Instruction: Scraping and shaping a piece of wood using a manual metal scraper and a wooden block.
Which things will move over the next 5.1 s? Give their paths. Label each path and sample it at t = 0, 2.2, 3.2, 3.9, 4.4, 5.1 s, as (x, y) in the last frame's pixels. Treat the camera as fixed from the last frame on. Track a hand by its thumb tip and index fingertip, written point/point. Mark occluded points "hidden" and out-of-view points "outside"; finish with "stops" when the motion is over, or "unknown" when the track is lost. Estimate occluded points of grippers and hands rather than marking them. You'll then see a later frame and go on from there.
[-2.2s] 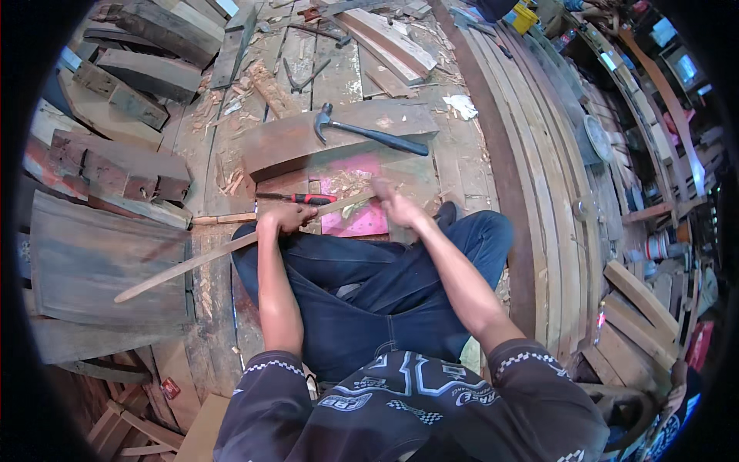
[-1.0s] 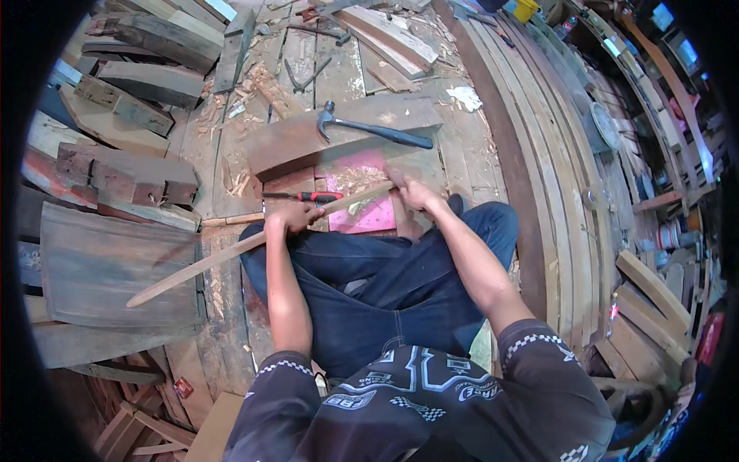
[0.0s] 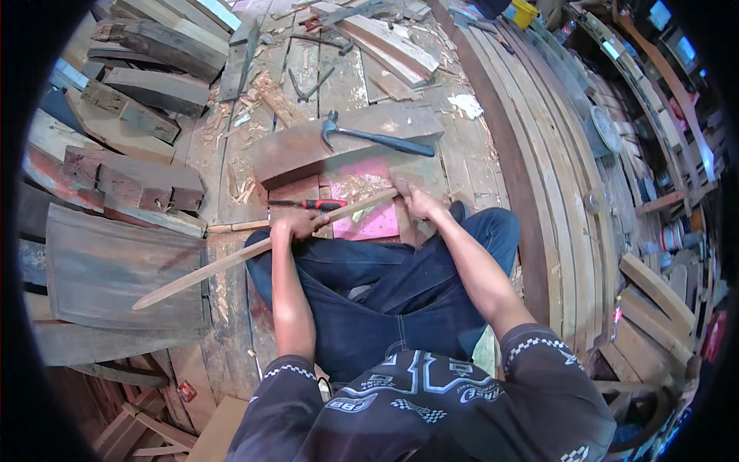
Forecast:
long pointed wooden stick: (269, 243) (267, 241) (266, 238) (273, 248) (295, 247) (292, 248)
flat metal scraper blade: (409, 195) (371, 211) hidden (399, 194) (350, 226) (370, 223)
left hand: (327, 217)/(318, 224) (325, 212)/(315, 227) (242, 228)/(229, 232) (252, 255)/(232, 275) (276, 261)/(254, 272) (277, 257)/(256, 270)
right hand: (400, 195)/(406, 179) (369, 216)/(369, 193) unknown

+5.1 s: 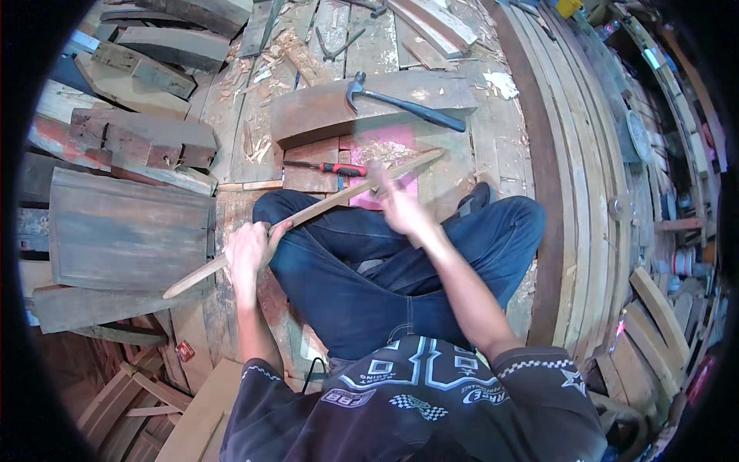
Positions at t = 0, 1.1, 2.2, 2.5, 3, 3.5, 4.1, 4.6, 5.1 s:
long pointed wooden stick: (304, 215) (298, 213) (331, 208) (340, 205) (340, 203) (351, 202) (363, 198) (364, 199) (366, 193)
flat metal scraper blade: (389, 195) (333, 208) (408, 169) (404, 176) (404, 177) (411, 173) (411, 173) (410, 174) (424, 167)
left hand: (286, 224)/(264, 235) (278, 226)/(256, 237) (317, 222)/(304, 217) (327, 219)/(313, 215) (328, 215)/(315, 211) (341, 212)/(328, 213) (354, 207)/(343, 195) (380, 197)/(367, 193) (381, 195)/(369, 190)
right hand: (383, 198)/(387, 167) (339, 225)/(329, 189) (407, 179)/(415, 157) (402, 186)/(410, 169) (404, 188)/(411, 156) (408, 185)/(418, 152) (409, 183)/(417, 154) (411, 185)/(417, 157) (424, 174)/(425, 150)

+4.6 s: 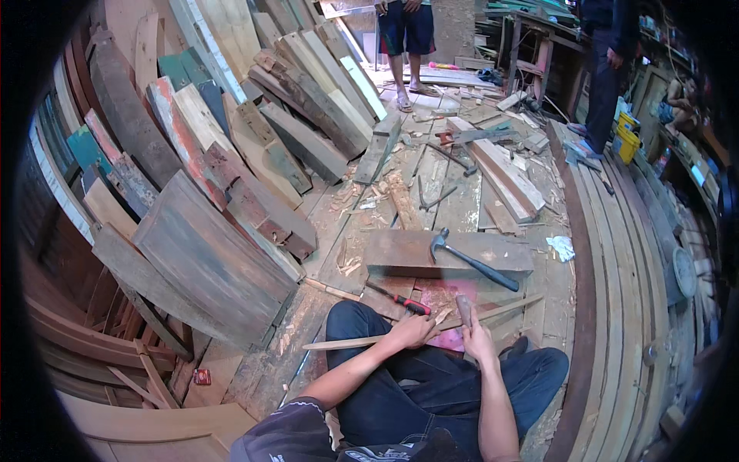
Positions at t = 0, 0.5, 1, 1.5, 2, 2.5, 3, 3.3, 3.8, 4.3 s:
flat metal scraper blade: (468, 320) (481, 316) (483, 327) (462, 325) (485, 322) (502, 321) (468, 332) (491, 324) (468, 333) (494, 321)
right hand: (466, 329)/(477, 307) (479, 322)/(486, 302) (481, 322)/(481, 313) (462, 338)/(466, 312) (486, 330)/(486, 318) (499, 325)/(505, 310) (472, 342)/(474, 321) (492, 333)/(497, 316) (472, 344)/(472, 322) (492, 325)/(497, 313)

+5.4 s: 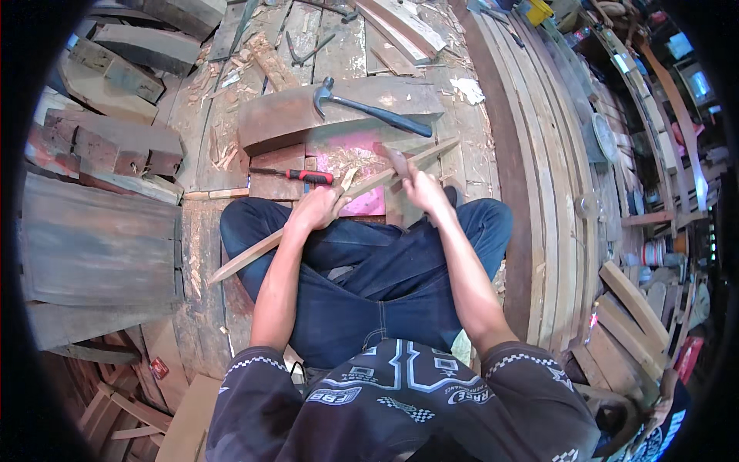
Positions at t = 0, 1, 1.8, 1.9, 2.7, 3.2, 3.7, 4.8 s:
flat metal scraper blade: (404, 171) (418, 167) (422, 156) (416, 162) (407, 168) (413, 167) (434, 157) (419, 163)
left hand: (347, 197)/(337, 200) (343, 195)/(335, 196) (340, 207)/(334, 194) (339, 207)/(334, 192) (329, 205)/(329, 194) (328, 206)/(328, 194) (333, 203)/(333, 192) (327, 207)/(327, 195)
right hand: (402, 183)/(404, 169) (415, 173)/(410, 158) (423, 167)/(428, 148) (416, 172)/(420, 150) (413, 169)/(403, 145) (415, 176)/(407, 155) (435, 160)/(433, 141) (427, 167)/(423, 151)

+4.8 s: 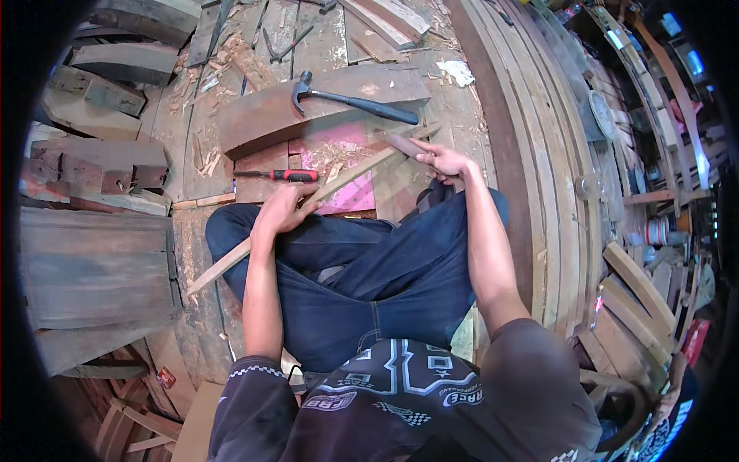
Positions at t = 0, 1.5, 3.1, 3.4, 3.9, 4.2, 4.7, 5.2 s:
long pointed wooden stick: (312, 201) (316, 196) (326, 186) (324, 187) (325, 189) (322, 193) (318, 195) (320, 201)
flat metal scraper blade: (415, 151) (417, 150) (409, 141) (409, 142) (407, 143) (403, 144) (394, 157) (392, 158)
right hand: (423, 155)/(419, 138) (417, 155)/(412, 137) (410, 155)/(398, 121) (408, 157)/(396, 122) (405, 158)/(393, 126) (402, 155)/(391, 127) (391, 171)/(375, 139) (390, 171)/(374, 141)

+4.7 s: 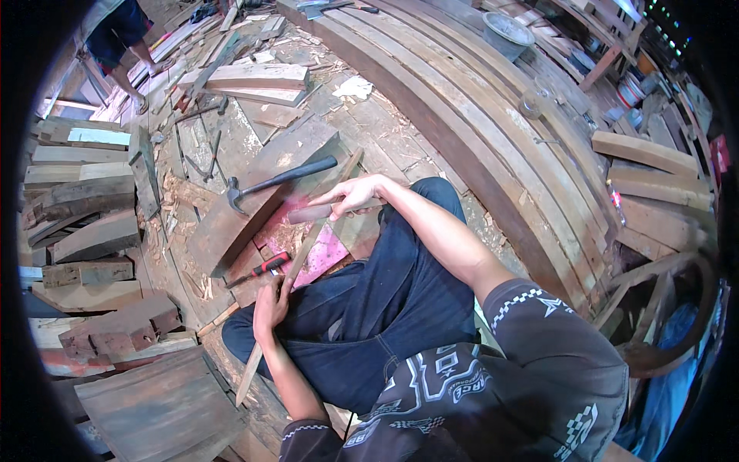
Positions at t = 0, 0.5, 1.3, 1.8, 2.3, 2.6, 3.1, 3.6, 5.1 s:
flat metal scraper blade: (328, 209) (329, 210) (328, 211) (327, 211) (329, 211) (331, 211) (354, 186) (347, 197) (356, 177)
right hand: (332, 222)/(306, 204) (332, 222)/(308, 205) (335, 222)/(309, 205) (334, 223)/(308, 205) (337, 222)/(312, 205) (340, 220)/(321, 207) (356, 194)/(338, 181) (353, 203)/(339, 190) (357, 190)/(344, 172)

